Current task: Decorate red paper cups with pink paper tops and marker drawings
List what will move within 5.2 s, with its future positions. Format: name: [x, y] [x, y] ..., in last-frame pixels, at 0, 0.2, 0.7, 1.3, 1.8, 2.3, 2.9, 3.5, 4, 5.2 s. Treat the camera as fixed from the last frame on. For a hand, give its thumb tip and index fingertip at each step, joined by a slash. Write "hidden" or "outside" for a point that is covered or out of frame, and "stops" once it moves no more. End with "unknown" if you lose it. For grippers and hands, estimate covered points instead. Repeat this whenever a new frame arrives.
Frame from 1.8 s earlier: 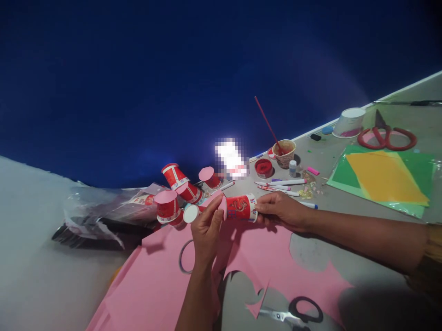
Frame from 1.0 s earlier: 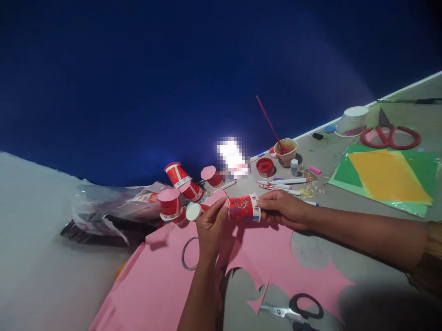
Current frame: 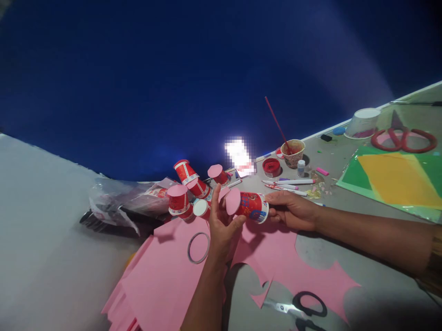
red paper cup with pink top: [247, 206] [245, 205] [251, 206] [252, 204] [253, 204] [251, 204] [253, 204] [253, 204] hidden [168, 236]
left hand: [246, 213]/[221, 183] [244, 208]/[220, 184] [257, 213]/[243, 189] [243, 201]/[243, 189] [244, 202]/[244, 191] [236, 198]/[236, 191] [238, 192]/[239, 190] [237, 197]/[235, 189] unknown
right hand: [262, 200]/[266, 204] [259, 198]/[264, 207] [262, 196]/[259, 191] [252, 202]/[246, 190] [252, 205]/[245, 194] [253, 197]/[248, 185] [254, 191]/[251, 188] [259, 181]/[254, 181] [297, 128]/[282, 133] [269, 220]/[277, 228]

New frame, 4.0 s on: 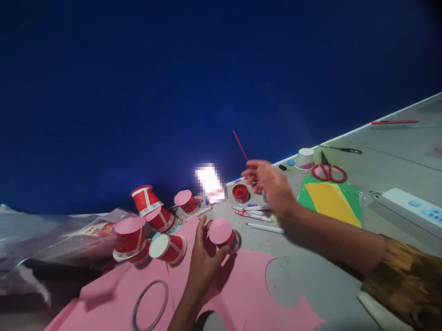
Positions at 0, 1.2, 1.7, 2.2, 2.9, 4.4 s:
red paper cup with pink top: hidden [107, 298] [112, 292] [111, 292] [169, 190] [182, 208]
right hand: [259, 164]/[249, 166] [238, 258]/[247, 265] [242, 221]/[228, 206] [263, 168]/[259, 157] [267, 156]/[271, 140] [237, 202]/[238, 198]

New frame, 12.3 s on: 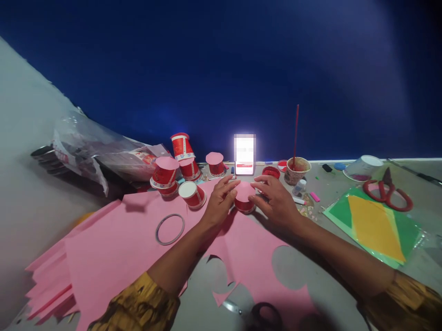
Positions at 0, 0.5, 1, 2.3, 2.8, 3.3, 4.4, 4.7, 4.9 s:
red paper cup with pink top: [244, 197] [243, 195] [243, 195] [208, 147] [210, 149] stops
right hand: [251, 195]/[246, 187] [252, 190]/[248, 181] [249, 194]/[246, 185] [257, 201]/[252, 195] [257, 202]/[251, 196] [255, 210]/[252, 211] [255, 216]/[252, 220] [256, 210]/[255, 215] [262, 236]/[264, 241]

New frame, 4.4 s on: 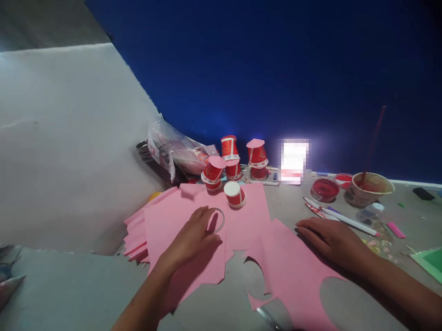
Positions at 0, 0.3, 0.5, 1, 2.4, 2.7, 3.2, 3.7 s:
off-white cloth: hidden hidden hidden outside outside outside [433, 325] [433, 325]
left hand: [217, 236]/[218, 213] [219, 266]/[224, 231] [266, 321]/[272, 262] [262, 297]/[277, 264] outside outside [263, 264]/[270, 270] [256, 249]/[259, 244]
right hand: [301, 230]/[295, 233] [304, 224]/[301, 229] [310, 255]/[312, 261] [332, 248]/[328, 258] unknown

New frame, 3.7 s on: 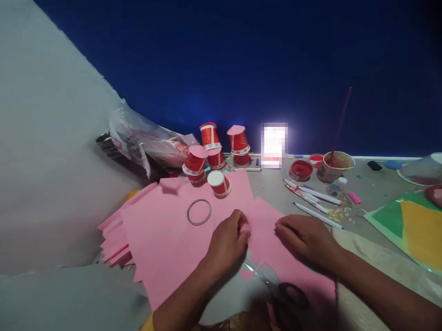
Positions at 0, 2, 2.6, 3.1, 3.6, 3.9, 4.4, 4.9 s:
red paper cup with white base: [219, 183] [203, 180] [263, 204] [254, 201] [255, 210] [258, 209] [257, 209] [250, 201]
left hand: [242, 233]/[244, 229] [198, 181]/[187, 166] [257, 192]/[260, 190] [249, 195]/[254, 188] [252, 205]/[261, 197] [257, 206]/[263, 196] [255, 206]/[264, 197] [244, 192]/[255, 193]
right hand: [279, 226]/[277, 233] [241, 181]/[248, 190] [274, 207]/[269, 204] [271, 214]/[273, 216] [266, 224]/[278, 234] [266, 222]/[278, 231] [260, 235]/[275, 232] [265, 226]/[279, 231]

